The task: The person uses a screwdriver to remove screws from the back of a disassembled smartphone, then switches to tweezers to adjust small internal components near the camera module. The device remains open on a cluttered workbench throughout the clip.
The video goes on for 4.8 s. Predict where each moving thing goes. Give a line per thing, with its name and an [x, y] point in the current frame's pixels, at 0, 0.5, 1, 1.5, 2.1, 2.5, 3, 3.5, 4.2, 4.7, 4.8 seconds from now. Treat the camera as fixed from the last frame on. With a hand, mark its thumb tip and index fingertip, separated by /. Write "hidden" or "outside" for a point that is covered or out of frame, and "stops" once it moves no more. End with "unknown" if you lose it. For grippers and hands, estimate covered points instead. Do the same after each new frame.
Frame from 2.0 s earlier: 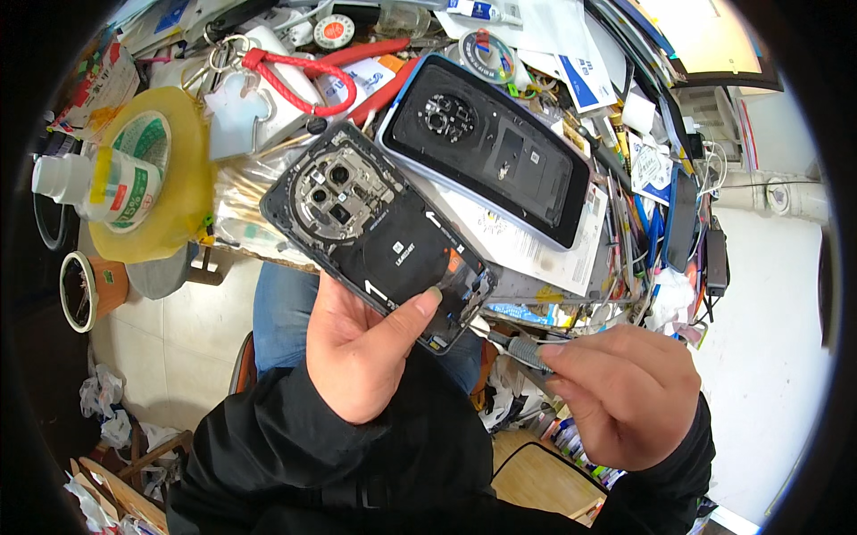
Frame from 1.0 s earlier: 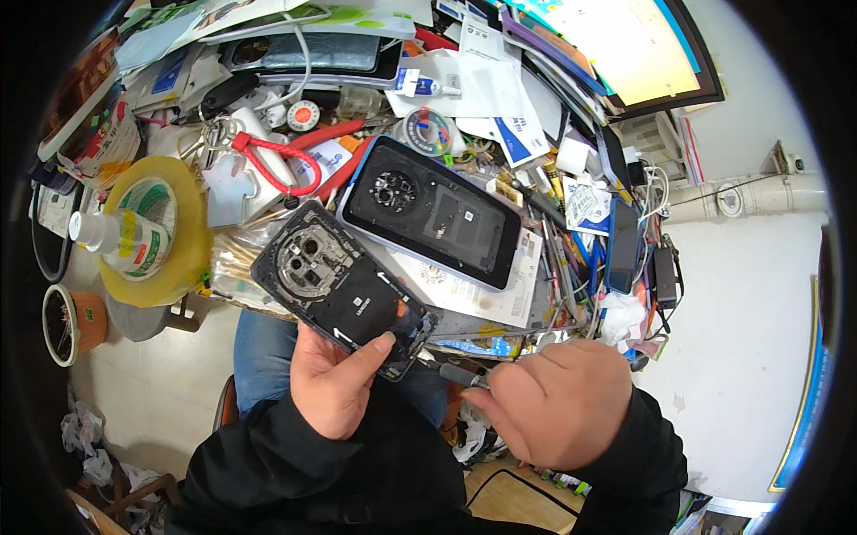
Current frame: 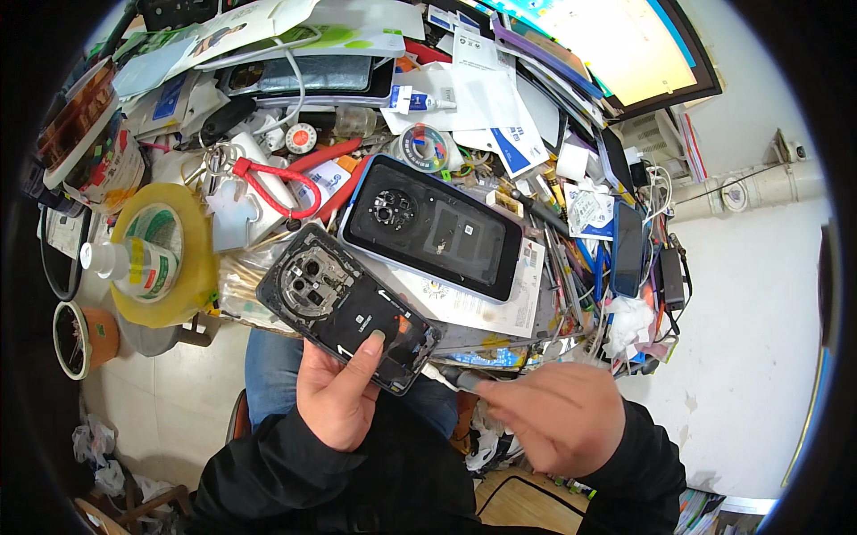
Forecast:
metal precision screwdriver: [474, 384] [491, 363] [492, 361] [491, 362] [498, 357] stops
white charging cable: [447, 383] [472, 393] stops
right hand: [498, 415]/[486, 384] [519, 391]/[503, 367] [515, 387]/[504, 363] [514, 383]/[506, 359] [503, 378]/[549, 369] [518, 379]/[536, 363] [525, 383]/[545, 369] [510, 375]/[530, 363] stops

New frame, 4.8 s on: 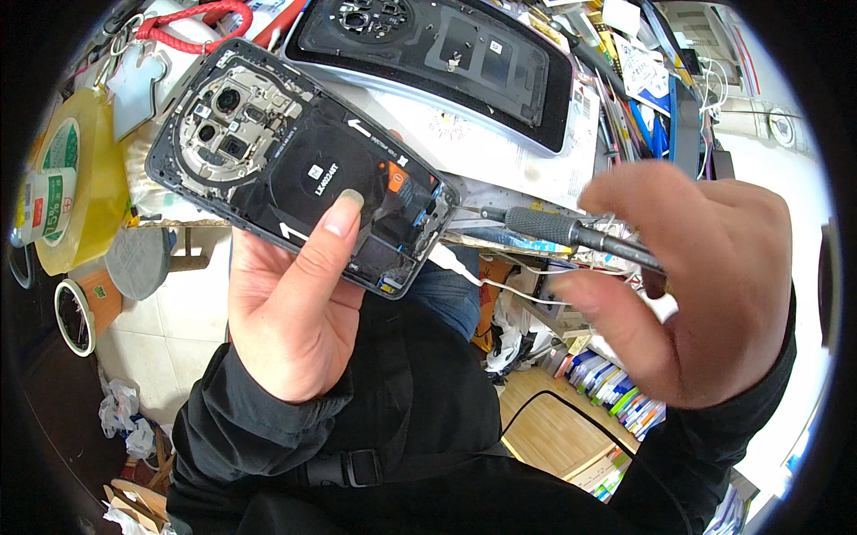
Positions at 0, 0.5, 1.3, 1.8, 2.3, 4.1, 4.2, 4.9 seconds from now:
metal precision screwdriver: [557, 230] [554, 197] [538, 213] [536, 212] [538, 212] [554, 215] [556, 215] [561, 208]
left hand: [336, 203]/[323, 137] [333, 200]/[317, 135] [339, 207]/[316, 139] [339, 207]/[317, 136] [340, 208]/[315, 138] [344, 213]/[324, 142] [344, 214]/[324, 143] [354, 223]/[328, 152]
right hand: [578, 265]/[629, 254] [612, 257]/[594, 207] [599, 258]/[572, 218] [598, 260]/[576, 221] [600, 260]/[580, 218] [592, 248]/[624, 233] [588, 253]/[626, 236] [567, 263]/[635, 238]

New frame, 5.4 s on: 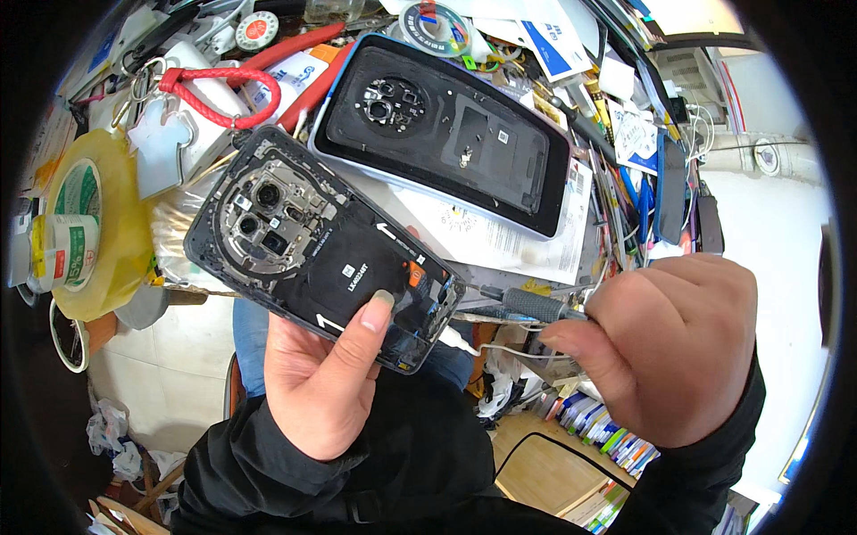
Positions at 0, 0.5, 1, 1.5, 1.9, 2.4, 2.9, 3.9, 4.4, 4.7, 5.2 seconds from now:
white charging cable: [503, 349] [506, 338] [495, 323] [494, 325] [493, 326] [482, 337] [486, 328] [496, 335] [500, 337] stops
left hand: [375, 307]/[351, 230] [379, 311]/[351, 231] [382, 310]/[361, 237] [382, 310]/[356, 236] [385, 310]/[355, 234] [387, 317]/[361, 236] stops
right hand: [574, 347]/[607, 316] [580, 333]/[576, 301] [569, 341]/[572, 313] [569, 342]/[570, 316] [572, 344]/[573, 317] [560, 343]/[564, 310] [547, 340]/[599, 308] [549, 363]/[616, 343] [560, 351]/[622, 343] [556, 347]/[621, 339] [556, 347]/[620, 330]

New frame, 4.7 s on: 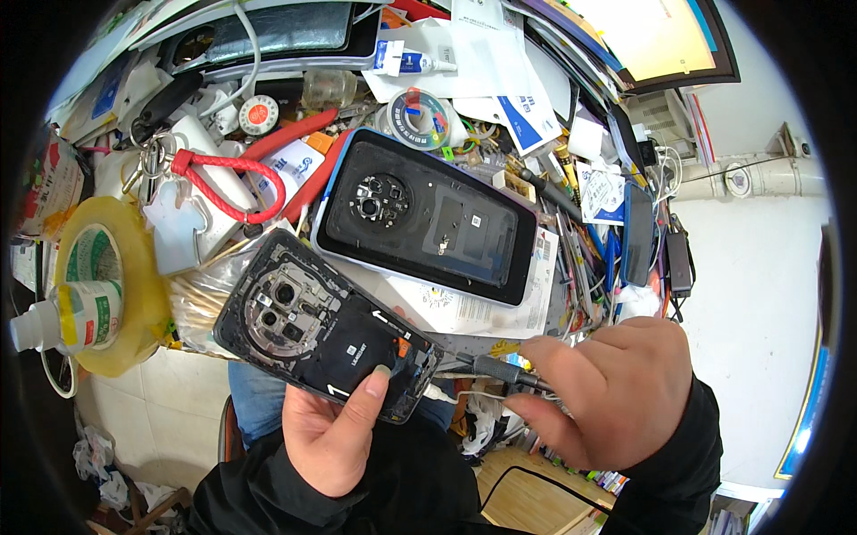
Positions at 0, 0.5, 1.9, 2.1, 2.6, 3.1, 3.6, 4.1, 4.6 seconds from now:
opened black smartphone: [328, 329] [330, 329] [323, 324] [322, 322] [324, 325] [324, 325] [351, 361] [395, 367] [352, 342]
metal precision screwdriver: [506, 372] [505, 369] [514, 368] [514, 373] [510, 373] [509, 370] [596, 381] [524, 398] [579, 370]
white charging cable: [473, 393] [475, 393] hidden hidden hidden hidden [498, 449] [522, 456] [489, 386]
left hand: [384, 377]/[356, 313] [383, 377]/[354, 314] [379, 378]/[356, 309] [376, 376]/[355, 309] [378, 375]/[357, 308] [377, 377]/[358, 309] [382, 407]/[361, 316] [473, 440]/[450, 328] [451, 359]/[406, 298]
right hand: [519, 398]/[572, 391] [518, 399]/[571, 384] [533, 400]/[568, 385] [528, 405]/[560, 383] [522, 407]/[567, 387] [527, 401]/[562, 382] [592, 382]/[560, 404] [494, 403]/[468, 384] [611, 366]/[558, 364]

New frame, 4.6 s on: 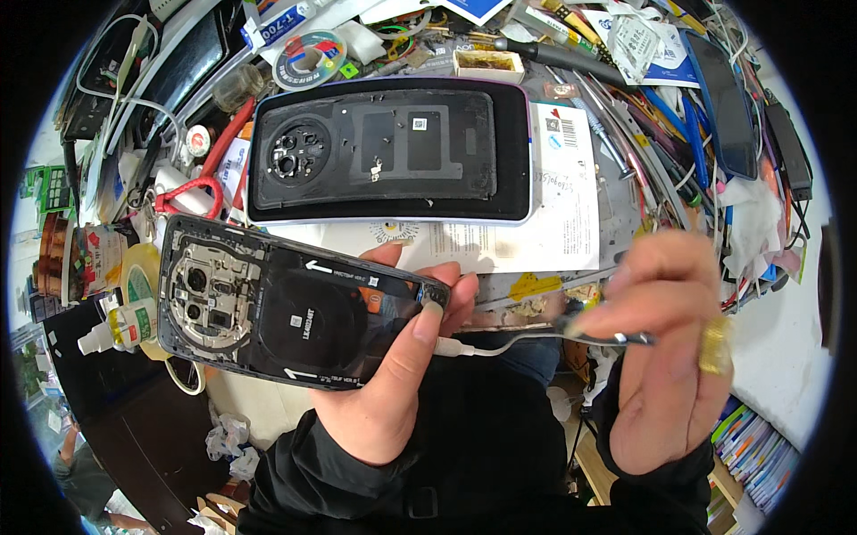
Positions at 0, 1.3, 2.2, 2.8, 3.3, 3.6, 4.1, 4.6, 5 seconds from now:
opened black smartphone: [297, 308] [300, 313] [316, 299] [308, 295] stops
metal precision screwdriver: [619, 334] [559, 319] [539, 327] [545, 322] [552, 324] [547, 328] [568, 327] [570, 316] [569, 319]
white charging cable: [505, 348] [486, 335] [484, 340] [479, 342] [484, 340] [482, 340] [494, 332] [497, 329] [500, 328]
left hand: [427, 314]/[384, 245] [436, 312]/[383, 248] [440, 309]/[401, 247] [443, 304]/[395, 245] [444, 307]/[397, 242] [440, 302]/[394, 244] [447, 307]/[404, 243] stops
right hand: [673, 334]/[594, 318] [590, 334]/[593, 275] [544, 349]/[535, 244] [576, 346]/[546, 234] [580, 347]/[567, 250] [577, 351]/[557, 280] [599, 366]/[613, 331] [591, 363]/[635, 338] [593, 354]/[639, 340]

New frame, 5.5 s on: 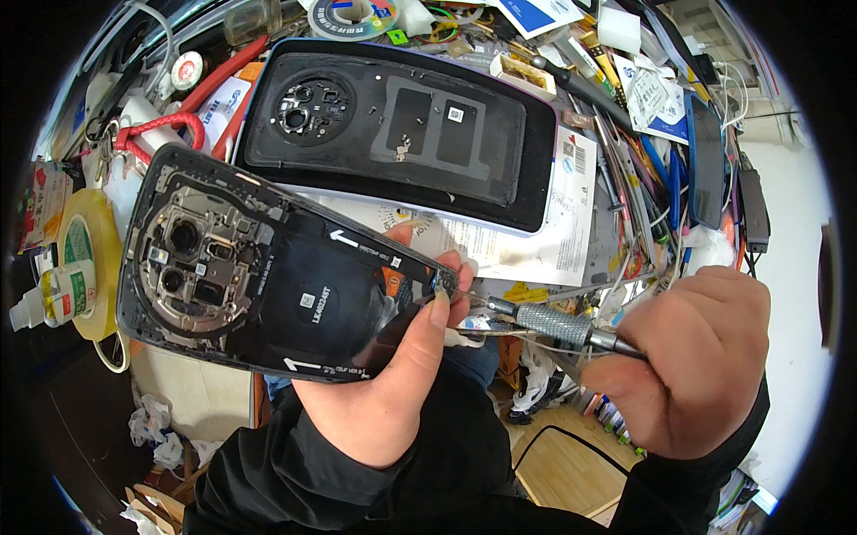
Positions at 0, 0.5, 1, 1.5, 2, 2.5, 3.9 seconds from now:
opened black smartphone: [281, 270] [282, 269] [283, 268] [284, 266] [283, 266] [318, 288] [372, 384]
metal precision screwdriver: [566, 328] [565, 327] [563, 326] [560, 321] [557, 314] [733, 388] [532, 370]
white charging cable: [501, 333] [505, 333] [506, 334] [509, 340] [512, 345] [536, 398] [418, 526]
left hand: [441, 305]/[394, 227] [446, 300]/[384, 224] [444, 302]/[391, 225] [441, 304]/[397, 225] [440, 303]/[397, 226] [437, 360]/[416, 252] [379, 409]/[347, 300]
right hand: [585, 366]/[627, 349] [578, 378]/[628, 352] [579, 375]/[623, 347] [600, 357]/[633, 342] [591, 356]/[634, 344] [750, 354]/[720, 349] [453, 411]/[456, 254]

